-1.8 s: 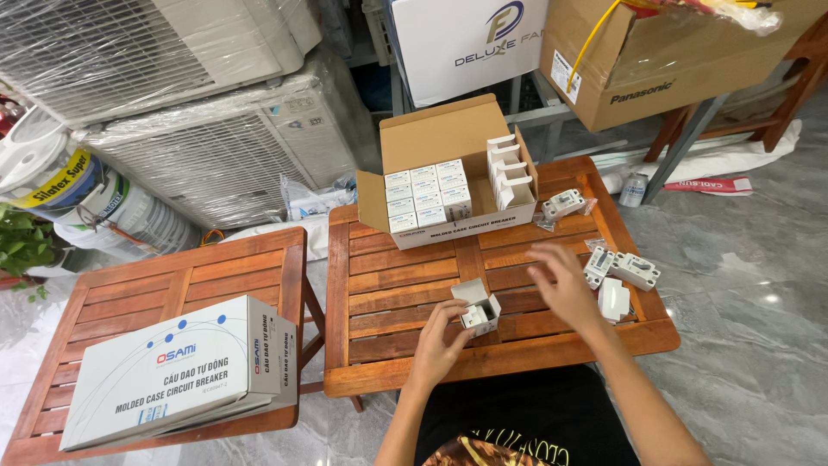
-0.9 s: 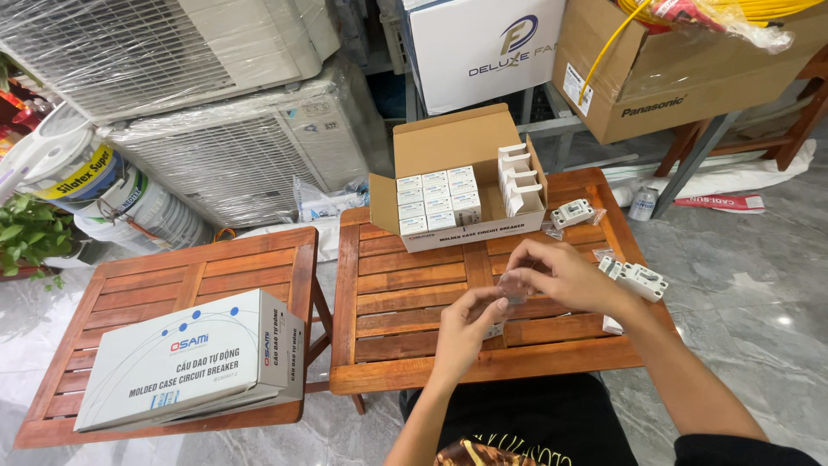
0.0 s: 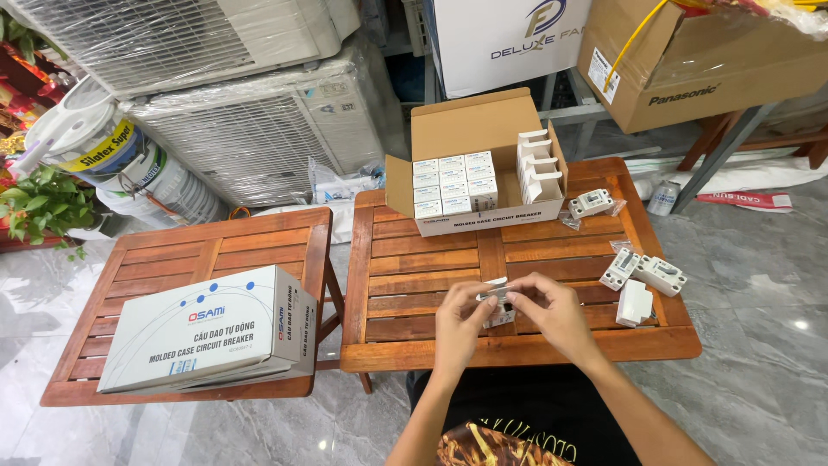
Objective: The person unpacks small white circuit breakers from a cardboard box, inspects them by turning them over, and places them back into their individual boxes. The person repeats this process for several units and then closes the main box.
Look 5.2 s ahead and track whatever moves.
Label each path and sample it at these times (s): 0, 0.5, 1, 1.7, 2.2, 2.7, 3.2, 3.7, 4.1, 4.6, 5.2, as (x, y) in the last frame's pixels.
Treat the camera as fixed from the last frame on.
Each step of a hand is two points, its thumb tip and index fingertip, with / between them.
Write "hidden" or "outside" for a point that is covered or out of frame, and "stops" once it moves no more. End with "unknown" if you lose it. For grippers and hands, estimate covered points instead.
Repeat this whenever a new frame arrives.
small white breaker box: (498, 308) (486, 300) (486, 299) (492, 310) (495, 308) (497, 310) (493, 309) (511, 260) (511, 179) (491, 194) (494, 194)
left hand: (495, 298)/(493, 285) (487, 321)/(479, 306) (483, 320)/(481, 309) (488, 316)/(490, 311) (486, 317)/(489, 313) (489, 323)/(487, 324) (487, 328)/(490, 319) (504, 281)/(488, 237) (497, 232)/(470, 186) (496, 232)/(480, 180) (485, 233)/(495, 194)
right hand: (510, 297)/(507, 288) (505, 299)/(507, 299) (508, 319)/(505, 301) (505, 310)/(501, 304) (501, 311)/(499, 306) (506, 318)/(504, 316) (501, 330)/(500, 315) (519, 274)/(507, 249) (506, 187)/(505, 164) (491, 209)/(491, 198) (485, 223)/(493, 204)

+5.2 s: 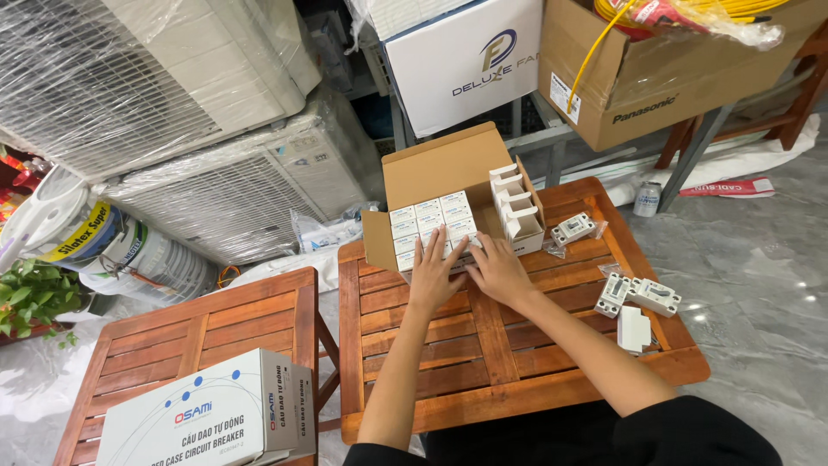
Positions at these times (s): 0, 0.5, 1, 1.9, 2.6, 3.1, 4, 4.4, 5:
white circuit breaker: (573, 229) (573, 229) (566, 234) (519, 278) (499, 351) stops
left hand: (467, 275)/(470, 235) (459, 269)/(458, 234) (483, 393)/(469, 361) (472, 338)/(478, 307) (483, 348)/(502, 327) stops
right hand: (464, 266)/(469, 246) (471, 281)/(462, 244) (546, 245)/(587, 222) (513, 319)/(517, 247) (508, 379)/(500, 333) (506, 380)/(501, 338) (518, 351)/(501, 335) (519, 352)/(503, 330) (506, 384)/(500, 366)

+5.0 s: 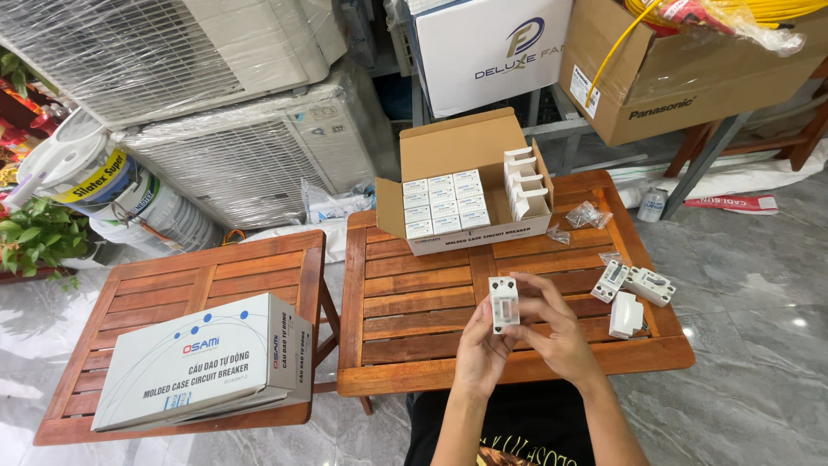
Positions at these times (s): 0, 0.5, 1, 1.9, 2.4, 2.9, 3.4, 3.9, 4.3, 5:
white circuit breaker: (505, 304) (502, 306) (509, 298) (516, 299) (526, 307) (523, 317) (522, 312) (527, 304) stops
left hand: (489, 305)/(505, 288) (484, 307)/(498, 289) (503, 324)/(493, 284) (526, 332)/(478, 285) (542, 337)/(492, 298) (534, 336)/(491, 288) (535, 339)/(501, 289) (530, 330)/(503, 286) (524, 323)/(506, 286) (523, 329)/(511, 291)
right hand: (508, 330)/(504, 313) (507, 337)/(515, 291) (524, 321)/(531, 283) (532, 308)/(524, 285) (545, 307)/(539, 286) (545, 310)/(524, 293) (538, 316)/(521, 298) (548, 295)/(520, 293) (543, 299)/(511, 294) (538, 301)/(523, 287)

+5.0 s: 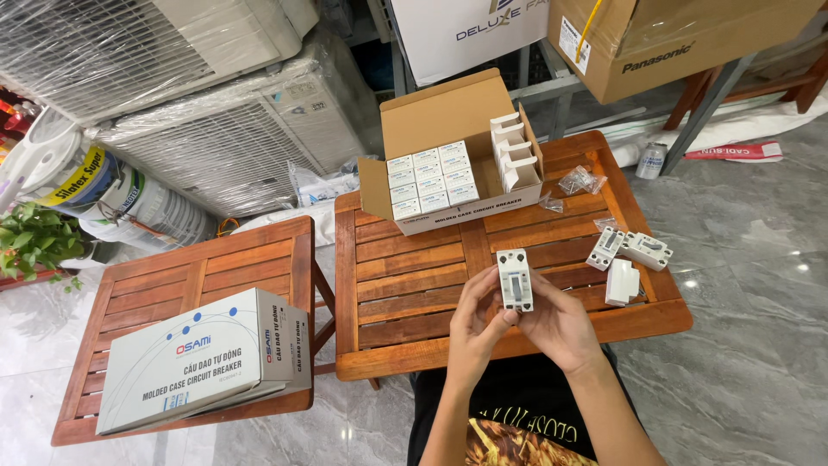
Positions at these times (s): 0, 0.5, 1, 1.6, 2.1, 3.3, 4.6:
white circuit breaker: (515, 281) (509, 295) (511, 289) (518, 271) (568, 266) (546, 277) (508, 272)
small white breaker box: (520, 173) (520, 173) (520, 173) (520, 173) (527, 169) (499, 278) (513, 283)
small white breaker box: (515, 155) (515, 155) (515, 155) (515, 155) (515, 155) (508, 257) (513, 250)
left hand: (513, 311)/(500, 272) (515, 319)/(497, 280) (513, 310)/(494, 274) (516, 290)/(504, 262) (534, 203)/(531, 180) (496, 286)/(486, 270) (503, 293)/(494, 260)
right hand: (530, 278)/(514, 264) (529, 286)/(515, 274) (528, 283)/(512, 276) (522, 288)/(513, 264) (571, 272)/(570, 261) (554, 281)/(551, 268) (512, 293)/(511, 260)

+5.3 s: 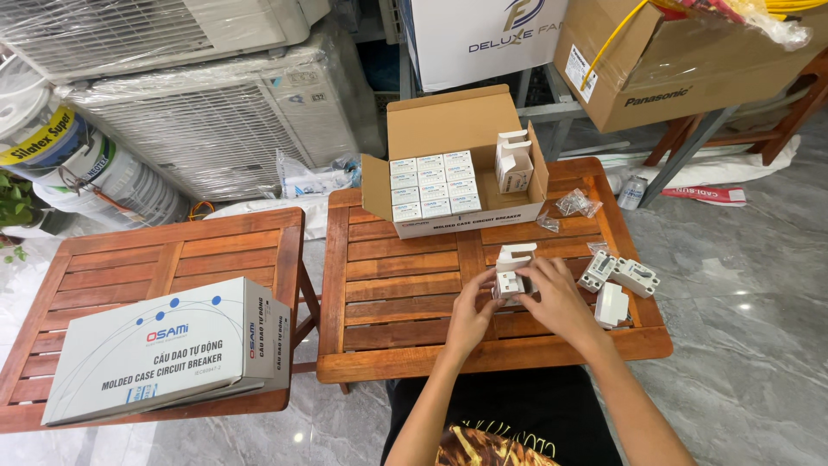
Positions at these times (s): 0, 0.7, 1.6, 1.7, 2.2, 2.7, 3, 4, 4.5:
small clear bag of screws: (547, 223) (547, 223) (531, 299) (527, 301) (512, 284) (502, 286) (505, 286) hidden hidden
left hand: (505, 300)/(495, 267) (500, 297)/(491, 270) (552, 311)/(551, 284) (548, 311)/(548, 293) (510, 293)/(502, 284) (508, 299)/(505, 275) (507, 298)/(504, 276) (510, 292)/(511, 282) (510, 300)/(512, 293)
right hand: (518, 299)/(516, 276) (560, 237)/(560, 228) (548, 296)/(542, 288) (548, 302)/(543, 289) (529, 284)/(532, 282) (519, 283)/(527, 280) (521, 287)/(529, 288) (524, 284)/(520, 277) (531, 290)/(523, 287)

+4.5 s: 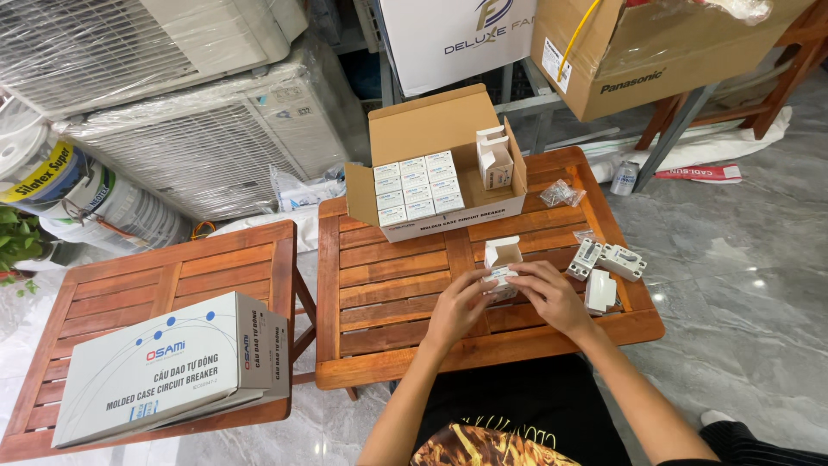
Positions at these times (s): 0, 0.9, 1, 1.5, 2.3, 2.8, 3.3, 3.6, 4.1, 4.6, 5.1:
small white breaker box: (502, 282) (504, 297) (506, 293) (463, 146) (468, 161) stops
white circuit breaker: (585, 259) (585, 259) (585, 259) (585, 259) (585, 259) (585, 259) (583, 261) (578, 264) (491, 313) (490, 321) (466, 326)
left hand: (495, 294)/(497, 286) (495, 310)/(491, 278) (494, 300)/(481, 266) (478, 218)/(448, 179) (473, 221)/(448, 182) (470, 224)/(448, 184) (465, 230)/(446, 188) (473, 250)/(459, 212) (497, 326)/(480, 303) (474, 320)/(492, 307) (452, 323)/(473, 310)
right hand: (515, 282)/(506, 280) (508, 305)/(498, 285) (510, 298)/(501, 279) (464, 155)/(461, 126) (472, 164)/(469, 147) (587, 141)/(591, 129) (571, 280)/(588, 245) (561, 283)/(583, 249) (495, 331)/(500, 309) (505, 343)/(506, 319) (474, 353)/(474, 333)

